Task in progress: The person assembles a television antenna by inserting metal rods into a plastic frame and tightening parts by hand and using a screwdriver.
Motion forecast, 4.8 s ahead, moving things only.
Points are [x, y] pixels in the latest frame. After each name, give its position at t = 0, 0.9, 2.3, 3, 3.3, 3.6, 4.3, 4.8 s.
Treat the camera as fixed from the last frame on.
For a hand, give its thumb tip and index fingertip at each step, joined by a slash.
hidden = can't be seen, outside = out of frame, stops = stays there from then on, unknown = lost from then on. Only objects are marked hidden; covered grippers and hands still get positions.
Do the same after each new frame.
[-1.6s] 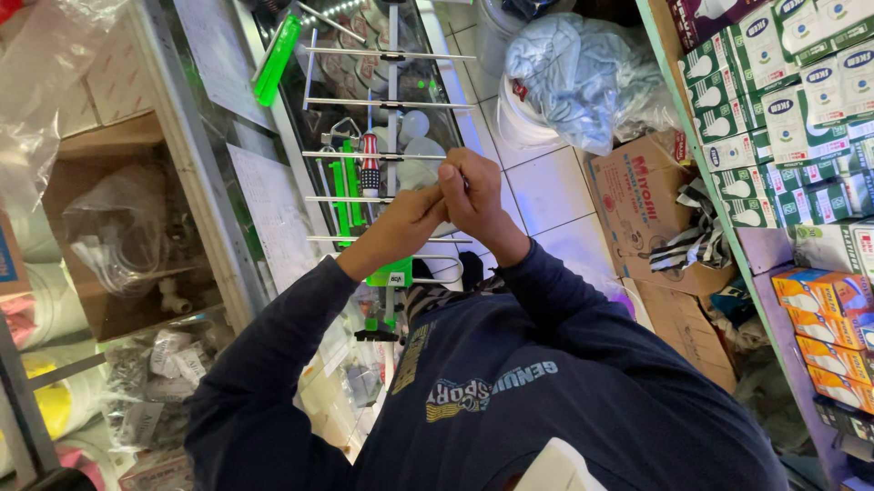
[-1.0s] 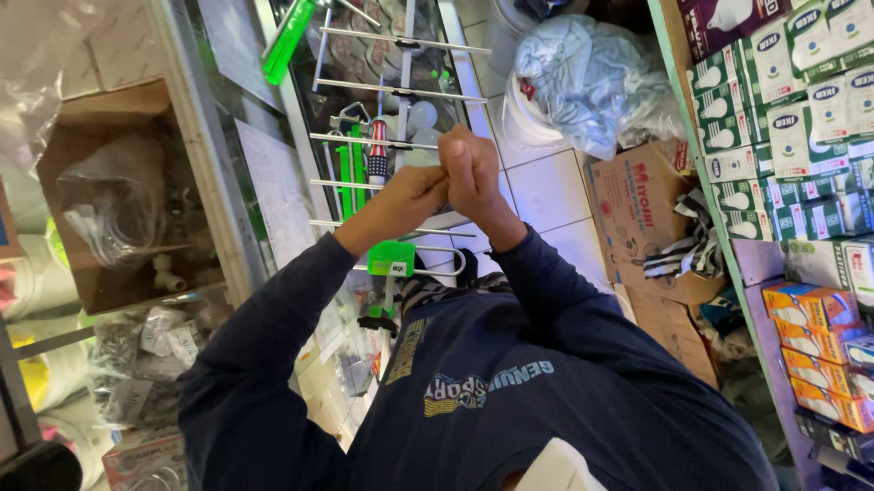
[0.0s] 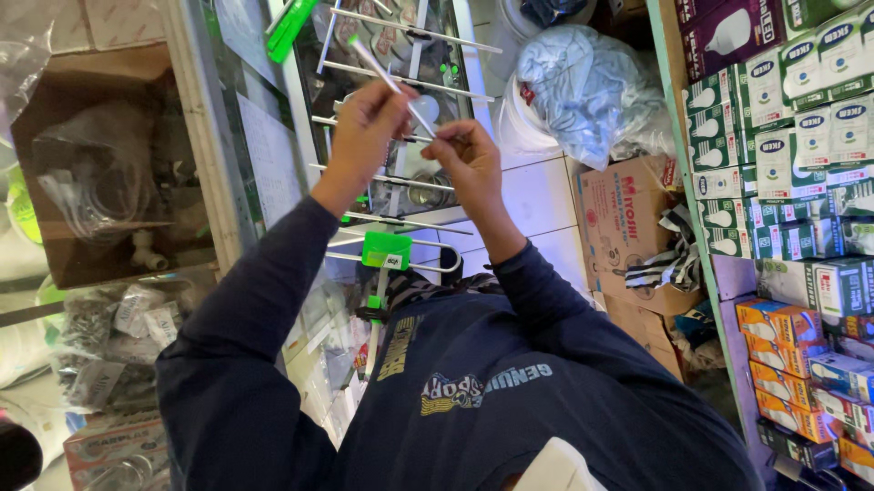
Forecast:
short metal antenna rod with green tip: [393, 87] [419, 74] [354, 90] [356, 90] [355, 90] [352, 89] [378, 99] [380, 120]
left hand: [398, 93]/[406, 95] [415, 107]/[420, 115] [335, 72]/[359, 104] [339, 72]/[364, 108] [325, 64]/[357, 111] [339, 73]/[365, 103] [426, 125]/[431, 101] [440, 138]/[436, 133]
right hand: [437, 142]/[442, 133] [414, 124]/[396, 114] [395, 152]/[388, 159] [396, 152]/[382, 158] [395, 158]/[383, 162] [400, 150]/[389, 158] [437, 128]/[437, 119] [450, 120]/[451, 115]

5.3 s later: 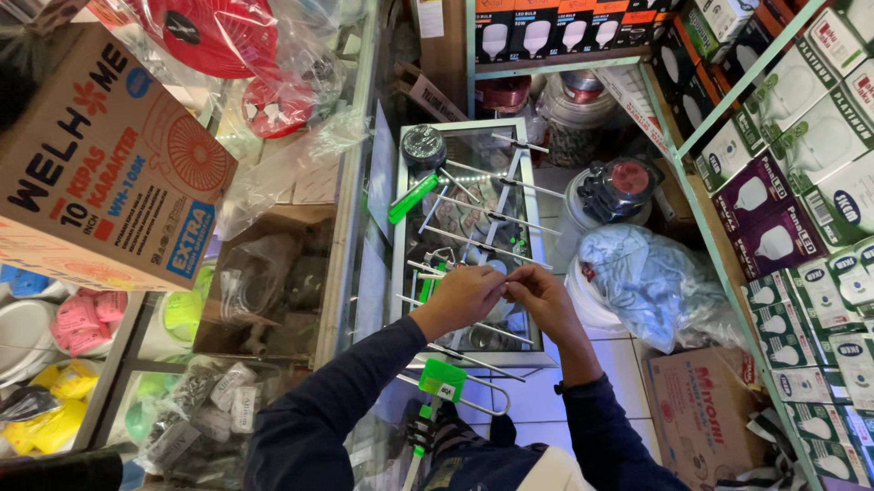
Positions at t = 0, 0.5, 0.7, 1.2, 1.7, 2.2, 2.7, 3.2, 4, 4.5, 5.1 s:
short metal antenna rod with green tip: [457, 274] [459, 272] [461, 275] [457, 273] [451, 273] [451, 279] [451, 279] [458, 253] [448, 250] [458, 253] [480, 262]
left hand: [503, 289]/[497, 288] [502, 296]/[498, 291] [498, 296]/[495, 290] [496, 279]/[494, 275] [492, 281]/[488, 276] [490, 285]/[485, 284] [486, 290]/[484, 287] [460, 249]/[459, 242] [423, 230]/[427, 230] [429, 234]/[432, 234] [466, 273]/[464, 244]
right hand: [513, 285]/[511, 280] [511, 292]/[515, 284] [509, 295]/[514, 287] [503, 280]/[505, 270] [504, 279]/[504, 272] [504, 285]/[503, 277] [504, 288]/[503, 280] [522, 285]/[526, 281] [526, 280]/[530, 278] [500, 282]/[506, 272] [504, 286]/[511, 282]

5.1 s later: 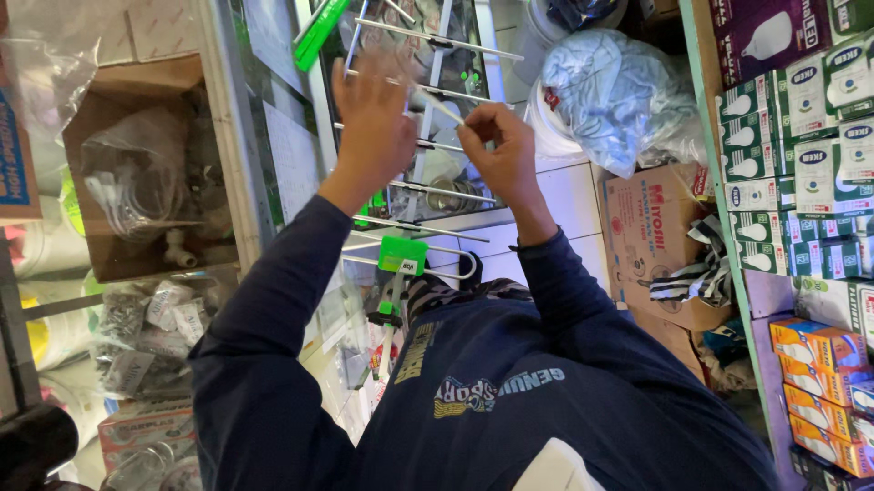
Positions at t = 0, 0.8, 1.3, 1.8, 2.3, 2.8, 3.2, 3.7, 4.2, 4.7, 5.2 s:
left hand: [410, 118]/[402, 75] [472, 165]/[468, 157] [472, 166]/[472, 162] [474, 163]/[482, 149] [476, 175]/[483, 180] [476, 164]/[482, 155] [480, 172]/[486, 170] [476, 169]/[478, 160] [485, 171]/[488, 164] [481, 168]/[482, 162] [484, 170]/[481, 169]
right hand: [462, 129]/[470, 123] [485, 108]/[468, 130] [488, 115]/[476, 140] [480, 121]/[474, 135] [486, 132]/[477, 150] [482, 120]/[484, 133] [484, 130]/[483, 142] [511, 113]/[498, 138] [503, 124]/[498, 141] [510, 112]/[499, 134] [496, 121]/[498, 140]

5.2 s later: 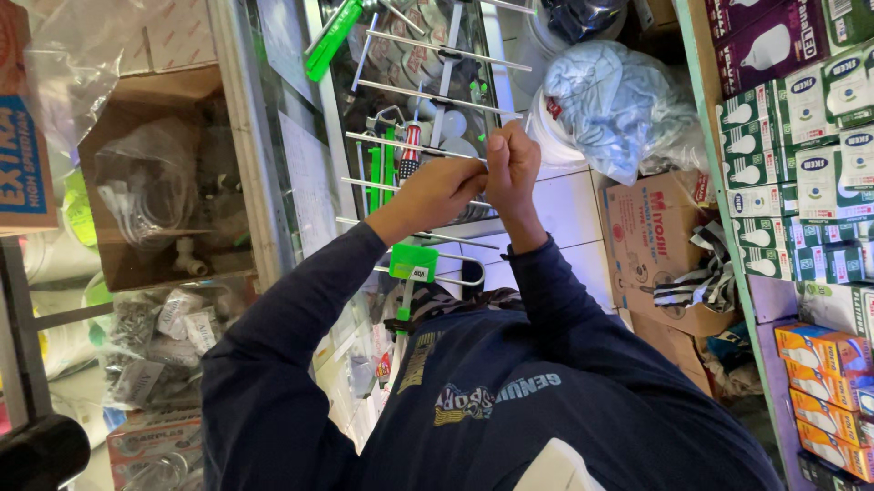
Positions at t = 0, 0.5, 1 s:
short metal antenna rod with green tip: hidden [449, 171] [431, 165]
left hand: [484, 182]/[481, 181] [479, 177]/[472, 174] [471, 176]/[459, 176]
right hand: [496, 134]/[497, 153] [483, 132]/[487, 147] [481, 178]/[481, 163]

